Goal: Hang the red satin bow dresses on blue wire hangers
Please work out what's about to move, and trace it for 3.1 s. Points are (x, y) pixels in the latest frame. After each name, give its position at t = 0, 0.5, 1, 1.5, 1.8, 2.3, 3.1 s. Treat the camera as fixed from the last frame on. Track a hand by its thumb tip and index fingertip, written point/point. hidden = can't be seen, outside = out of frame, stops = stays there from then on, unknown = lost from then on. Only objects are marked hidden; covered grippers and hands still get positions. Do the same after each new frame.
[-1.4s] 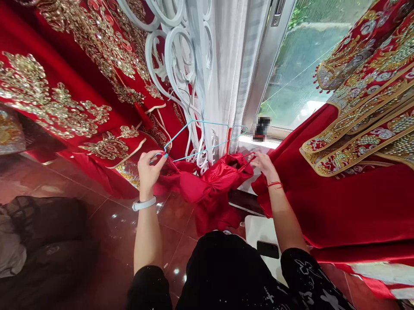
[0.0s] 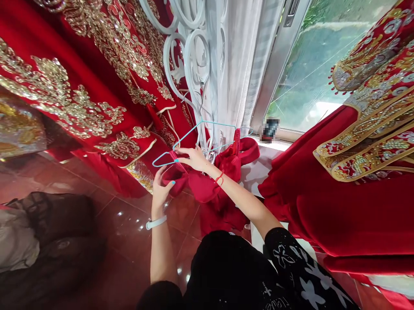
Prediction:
red satin bow dress: (215, 185) (211, 183) (216, 182) (220, 180) (223, 179) (222, 183) (210, 187)
left hand: (176, 177)/(166, 166) (173, 156)/(171, 151) (182, 153)/(178, 147) (239, 149)/(236, 140) (241, 148)/(239, 149) (236, 149)/(241, 143) (176, 151)/(161, 141)
right hand: (176, 159)/(173, 154) (177, 159)/(173, 160) (258, 144)/(260, 133) (260, 146)/(259, 147) (267, 134)/(265, 136) (248, 134)/(245, 136) (237, 142)/(239, 130)

